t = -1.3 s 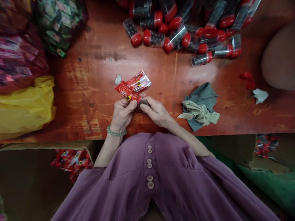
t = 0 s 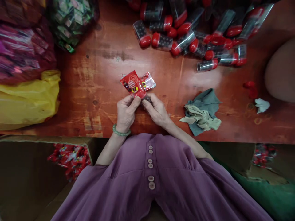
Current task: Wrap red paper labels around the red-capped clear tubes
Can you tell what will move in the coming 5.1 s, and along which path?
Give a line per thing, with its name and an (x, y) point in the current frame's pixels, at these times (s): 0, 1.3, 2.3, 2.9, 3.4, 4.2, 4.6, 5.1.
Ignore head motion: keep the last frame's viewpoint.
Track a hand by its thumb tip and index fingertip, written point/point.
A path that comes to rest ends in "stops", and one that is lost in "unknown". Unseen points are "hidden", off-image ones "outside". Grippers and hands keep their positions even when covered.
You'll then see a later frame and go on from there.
red printed label sleeve: (133, 85) (127, 94) (130, 92) (130, 93) (128, 93) (133, 93) (134, 92) (139, 89)
red-capped clear tube of dark beads: (146, 98) (141, 105) (144, 103) (145, 101) (142, 101) (147, 100) (146, 99) (151, 98)
left hand: (139, 97)/(142, 99) (136, 100)/(137, 98) (139, 99)/(143, 98) (142, 98)/(139, 96) (138, 95)/(140, 93) (143, 96)/(143, 97) (143, 94)/(143, 96) (147, 92)/(146, 94)
right hand: (142, 101)/(141, 100) (140, 110)/(142, 114) (142, 107)/(141, 107) (142, 106)/(142, 102) (141, 107)/(140, 103) (146, 104)/(141, 92) (147, 102)/(142, 91) (150, 105)/(146, 88)

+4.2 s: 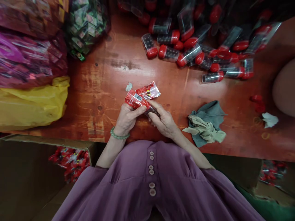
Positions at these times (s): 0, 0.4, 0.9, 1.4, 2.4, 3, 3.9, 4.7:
red printed label sleeve: (137, 102) (138, 101) (143, 99) (141, 102) (146, 97) (145, 99) stops
red-capped clear tube of dark beads: (150, 109) (150, 108) (155, 108) (155, 110) (158, 108) (156, 111) (158, 109) (158, 107)
left hand: (147, 107)/(147, 107) (147, 105)/(147, 105) (151, 103)/(150, 103) (152, 106)/(151, 105) (155, 105)/(155, 105) (154, 101)/(153, 101) (158, 106)/(153, 101) (147, 98)/(152, 100)
right hand: (149, 113)/(145, 101) (151, 111)/(146, 100) (153, 114)/(150, 97) (153, 115)/(149, 100) (155, 112)/(152, 95) (152, 116)/(151, 96) (154, 115)/(152, 96) (158, 112)/(155, 98)

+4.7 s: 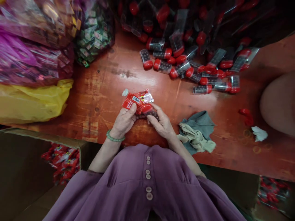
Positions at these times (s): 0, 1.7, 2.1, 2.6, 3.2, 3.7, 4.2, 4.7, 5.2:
red printed label sleeve: (135, 103) (130, 112) (132, 112) (134, 112) (137, 112) (139, 121) (139, 122) (138, 120) (141, 120)
red-capped clear tube of dark beads: (149, 112) (147, 116) (161, 112) (147, 117) (151, 120) (154, 124) (166, 118) (160, 118) (156, 123)
right hand: (148, 116)/(147, 104) (141, 113)/(142, 115) (148, 110)/(151, 112) (141, 113)/(143, 115) (146, 116)/(144, 115) (149, 121)/(144, 119) (157, 116)/(154, 116) (146, 121)/(146, 115) (145, 122)/(146, 124)

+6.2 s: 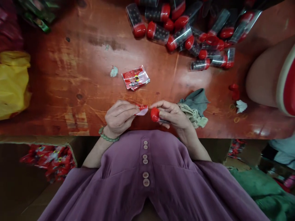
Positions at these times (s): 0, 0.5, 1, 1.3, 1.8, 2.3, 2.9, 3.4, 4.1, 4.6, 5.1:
red printed label sleeve: (142, 110) (142, 115) (143, 116) (143, 116) (143, 116) (144, 113) (131, 104) (131, 100) (129, 92) (123, 96) (126, 94)
red-capped clear tube of dark beads: (159, 117) (157, 122) (157, 120) (157, 121) (154, 115) (153, 115) (148, 110) (147, 109) (139, 103) (140, 105) (142, 102)
left hand: (137, 112)/(140, 113) (138, 117)/(142, 118) (139, 117)/(142, 117) (139, 116)/(142, 117) (140, 118)/(142, 117) (142, 116)/(145, 116) (140, 133)/(136, 115) (135, 130)/(136, 130) (138, 103)/(139, 102) (132, 100)/(132, 103) (126, 92)/(132, 96)
right hand: (157, 113)/(151, 107) (151, 117)/(142, 106) (151, 115)/(142, 109) (151, 115)/(140, 110) (148, 110)/(143, 111) (144, 107)/(140, 108) (142, 103)/(138, 103) (145, 100)/(139, 99) (138, 101)/(136, 92) (130, 109)/(131, 97) (134, 103)/(133, 94)

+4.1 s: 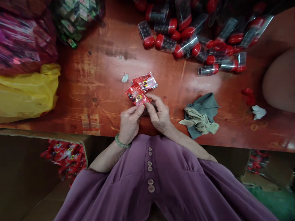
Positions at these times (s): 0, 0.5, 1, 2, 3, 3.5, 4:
red printed label sleeve: (137, 96) (132, 100) (135, 97) (135, 97) (130, 94) (129, 93) (133, 94)
red-capped clear tube of dark beads: (147, 106) (148, 108) (150, 105) (149, 104) (147, 107) (150, 112) (148, 111)
left hand: (146, 106)/(147, 105) (140, 103)/(140, 106) (135, 96)/(140, 100) (137, 96)/(141, 102) (135, 94)/(144, 96) (131, 93)/(139, 95) (136, 94)/(142, 96)
right hand: (146, 104)/(144, 96) (138, 111)/(139, 100) (142, 106)/(141, 98) (143, 105)/(142, 97) (137, 110)/(136, 102) (139, 109)/(143, 113) (143, 108)/(136, 102)

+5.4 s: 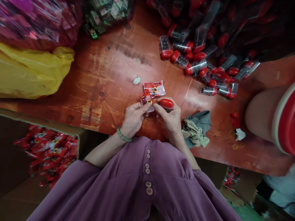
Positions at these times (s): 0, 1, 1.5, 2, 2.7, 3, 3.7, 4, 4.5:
red printed label sleeve: (147, 102) (151, 110) (151, 107) (149, 107) (149, 108) (149, 110) (149, 108) (148, 105) (148, 103)
red-capped clear tube of dark beads: (166, 104) (166, 104) (163, 123) (161, 120) (162, 116) (161, 114) (159, 113) (159, 111) (159, 109)
left hand: (153, 101)/(149, 109) (155, 112)/(150, 116) (154, 109)/(152, 113) (155, 112)/(154, 115) (152, 110)/(155, 115) (152, 106)/(155, 113) (154, 108)/(154, 113) (155, 107)/(155, 111) (158, 109)/(156, 111)
right hand: (154, 105)/(156, 102) (161, 105)/(160, 99) (159, 123)/(161, 111) (156, 120)/(157, 108) (157, 116)/(156, 109) (157, 114)/(157, 104) (157, 110)/(155, 106) (158, 108)/(154, 105) (159, 105)/(156, 104)

